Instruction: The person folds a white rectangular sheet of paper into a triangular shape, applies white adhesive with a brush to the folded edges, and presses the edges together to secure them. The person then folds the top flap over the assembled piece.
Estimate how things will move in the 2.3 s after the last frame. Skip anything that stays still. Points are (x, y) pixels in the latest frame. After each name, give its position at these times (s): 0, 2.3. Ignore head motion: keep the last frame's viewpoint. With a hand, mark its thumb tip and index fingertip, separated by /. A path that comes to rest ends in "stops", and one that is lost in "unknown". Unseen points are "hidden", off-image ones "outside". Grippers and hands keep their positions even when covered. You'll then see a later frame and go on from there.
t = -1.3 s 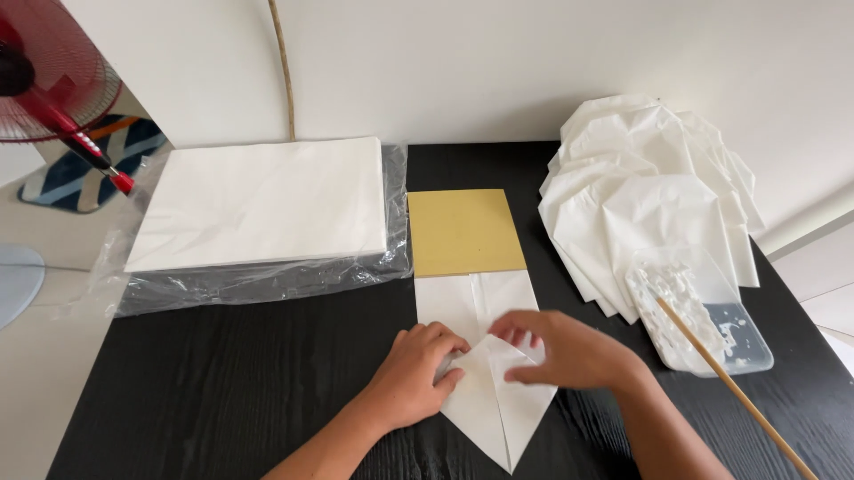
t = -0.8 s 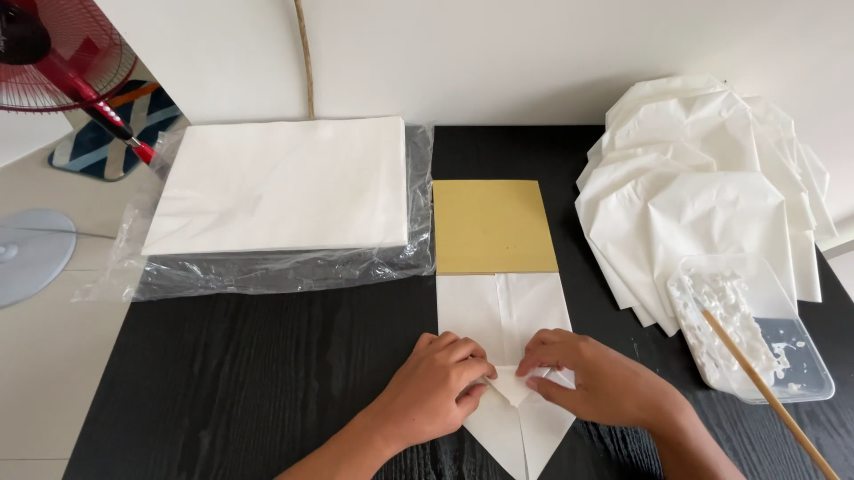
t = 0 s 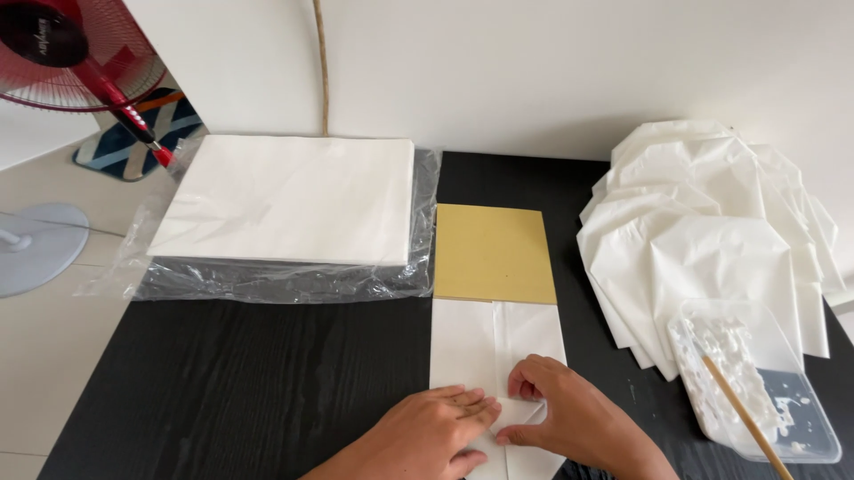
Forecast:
white folded paper bag: (498, 380) (493, 401)
right hand: (501, 439)/(520, 404) (501, 415)/(511, 406)

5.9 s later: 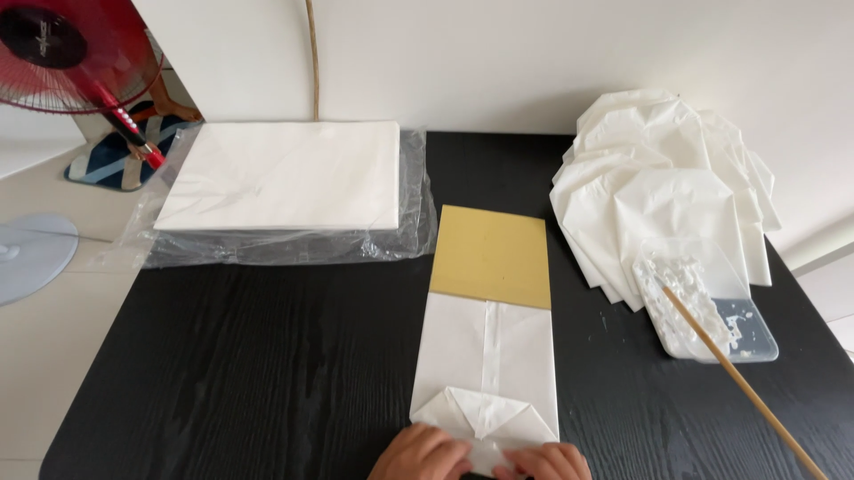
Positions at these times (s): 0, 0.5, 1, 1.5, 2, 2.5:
left hand: (467, 460)/(466, 450) (470, 464)/(453, 462) (468, 444)/(448, 447) (469, 440)/(465, 426) (470, 439)/(461, 437) (470, 436)/(457, 440)
right hand: (499, 456)/(508, 459) (494, 479)/(501, 459) (496, 439)/(519, 465) (486, 426)/(522, 443) stops

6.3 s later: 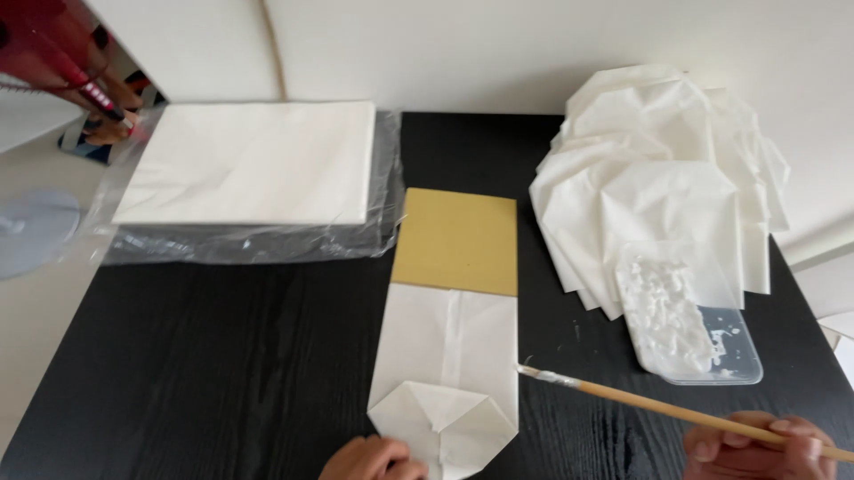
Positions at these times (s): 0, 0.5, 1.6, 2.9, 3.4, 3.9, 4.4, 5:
wooden-handled glue brush: (694, 417) (621, 451) (569, 440) (556, 423) (561, 415) (576, 423) (560, 417) (578, 427)
left hand: (408, 466)/(408, 479) outside outside/(391, 406) outside/(393, 411) outside/(391, 411) outside/(392, 411) outside/(392, 410) outside/(394, 409)
right hand: (801, 431)/(777, 434) (677, 450)/(671, 448) (621, 440)/(613, 431) (603, 414)/(594, 409) (605, 405)/(598, 401) (624, 420)/(611, 410) (601, 406)/(595, 405) (618, 415)/(612, 417)

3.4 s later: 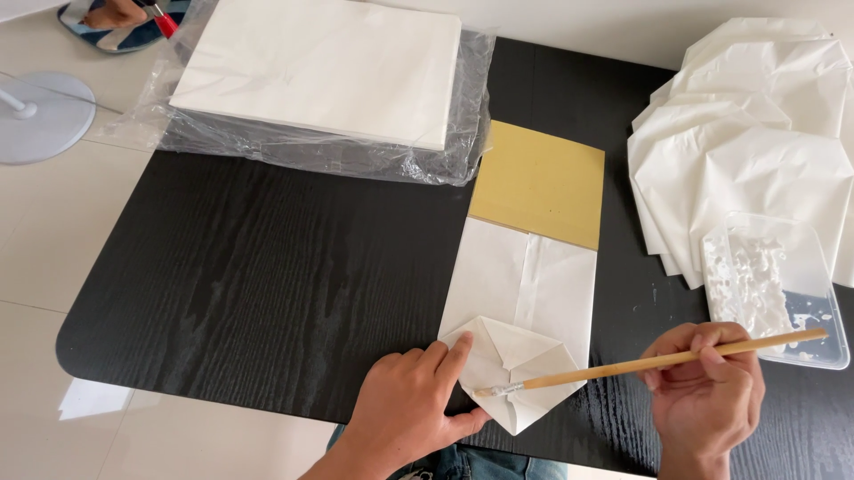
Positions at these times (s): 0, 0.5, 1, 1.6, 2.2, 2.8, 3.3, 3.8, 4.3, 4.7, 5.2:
wooden-handled glue brush: (654, 363) (679, 370) (661, 363) (686, 373) (715, 409) (724, 420) (713, 379) (711, 384) (708, 400) (708, 411) (717, 420)
left hand: (490, 412)/(464, 337) (491, 413)/(464, 337) (489, 411)/(465, 337) (493, 418)/(463, 336) (505, 430)/(463, 338) (515, 430)/(463, 335) (505, 421)/(464, 335) (507, 421)/(473, 329) (517, 424)/(517, 343) (516, 434)/(515, 345) (523, 435)/(515, 347)
right hand: (700, 359)/(695, 354) (730, 375)/(717, 363) (702, 358)/(699, 357) (729, 368)/(723, 369) (795, 408)/(789, 408) (807, 421)/(803, 422) (793, 360)/(765, 379) (779, 360)/(754, 380) (778, 373)/(753, 402) (776, 391)/(753, 410) (787, 395)/(763, 416)

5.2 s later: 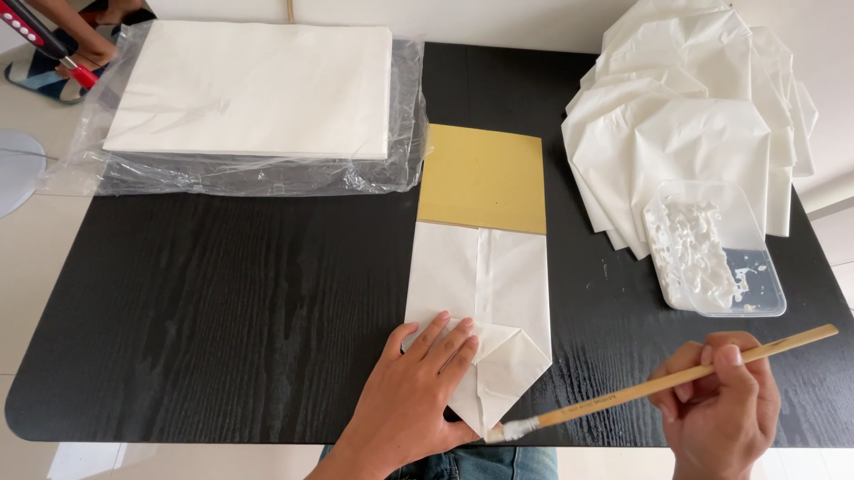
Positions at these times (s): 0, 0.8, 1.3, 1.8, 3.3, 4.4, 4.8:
wooden-handled glue brush: (664, 383) (648, 370) (651, 362) (663, 359) (672, 349) (674, 347) (688, 350)
right hand: (722, 349)/(704, 373) (702, 335)/(689, 357) (705, 328)/(688, 350) (717, 322)/(700, 344) (725, 305)/(714, 340) (719, 309)/(707, 338) (735, 312)/(724, 339)

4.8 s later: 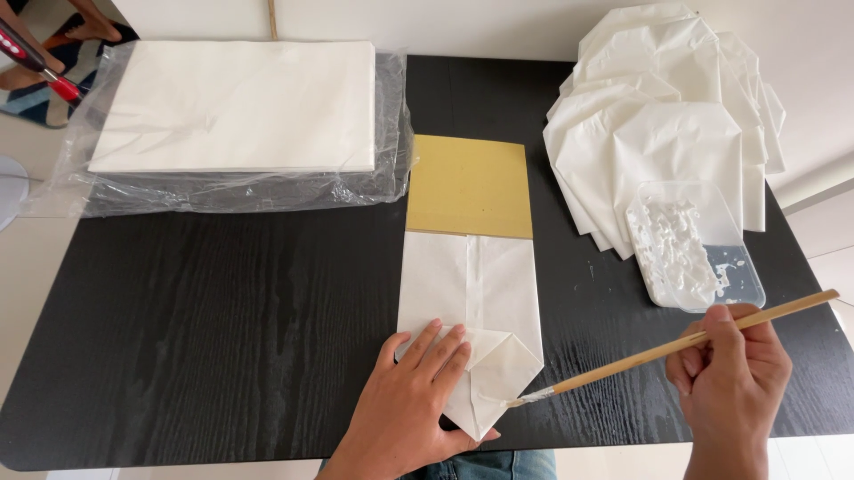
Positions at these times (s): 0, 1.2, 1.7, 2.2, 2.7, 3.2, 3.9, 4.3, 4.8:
wooden-handled glue brush: (674, 347) (672, 346) (675, 343) (687, 354) (689, 379) (691, 390) (673, 384) (670, 384) (657, 380)
left hand: (498, 436)/(467, 347) (496, 435)/(468, 346) (495, 433)/(468, 346) (495, 433)/(467, 347) (496, 431)/(469, 345) (495, 428)/(467, 344) (488, 430)/(467, 347) (491, 430)/(467, 348) (478, 430)/(467, 348)
right hand: (716, 307)/(706, 334) (716, 306)/(706, 335) (719, 303)/(710, 334) (735, 315)/(721, 345) (769, 346)/(746, 374) (772, 359)/(745, 386) (720, 350)/(701, 384) (724, 350)/(700, 381) (709, 343)/(689, 375)

